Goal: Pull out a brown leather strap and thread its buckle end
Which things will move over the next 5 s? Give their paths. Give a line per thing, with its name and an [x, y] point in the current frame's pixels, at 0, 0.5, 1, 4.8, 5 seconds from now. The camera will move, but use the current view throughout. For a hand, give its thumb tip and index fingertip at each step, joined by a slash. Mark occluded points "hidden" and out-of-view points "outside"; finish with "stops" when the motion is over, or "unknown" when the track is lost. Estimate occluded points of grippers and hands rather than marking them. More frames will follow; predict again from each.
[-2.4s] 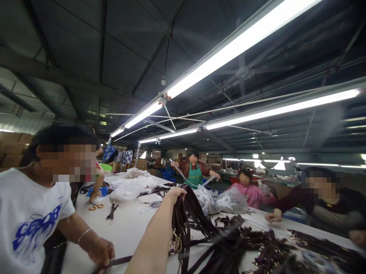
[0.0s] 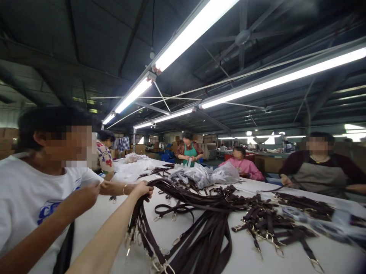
bundle of brown leather straps with gold clasps: [158, 186] [144, 191] stops
left hand: [156, 182]/[155, 184] [189, 236]/[174, 224] [203, 233]/[189, 227] unknown

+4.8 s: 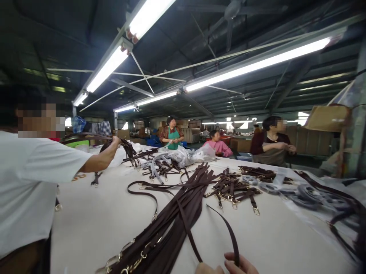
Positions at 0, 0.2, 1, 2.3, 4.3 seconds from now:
single brown leather strap with gold buckle: hidden [239, 255] outside [221, 256] outside

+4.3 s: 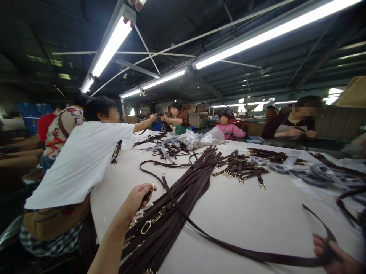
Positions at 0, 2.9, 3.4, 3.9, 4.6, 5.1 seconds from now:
single brown leather strap with gold buckle: [234, 250] [214, 195] [244, 208] [249, 217] [244, 214] [230, 214]
left hand: [153, 184]/[155, 191] [200, 174]/[206, 176] [242, 208]/[243, 217] [251, 219]/[247, 221] [244, 220]/[241, 218] [236, 214]/[242, 212]

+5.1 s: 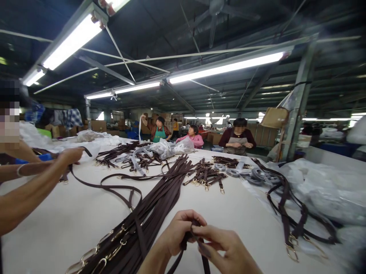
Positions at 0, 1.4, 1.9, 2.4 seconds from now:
single brown leather strap with gold buckle: [193, 231] [210, 253] [211, 227] [210, 228]
left hand: [199, 229]/[204, 225] [224, 252]/[220, 252] [210, 231]/[214, 230] [204, 231]/[211, 230]
right hand: [202, 234]/[196, 234] [204, 238]/[202, 246] [223, 215]/[235, 232] [221, 217]/[238, 233]

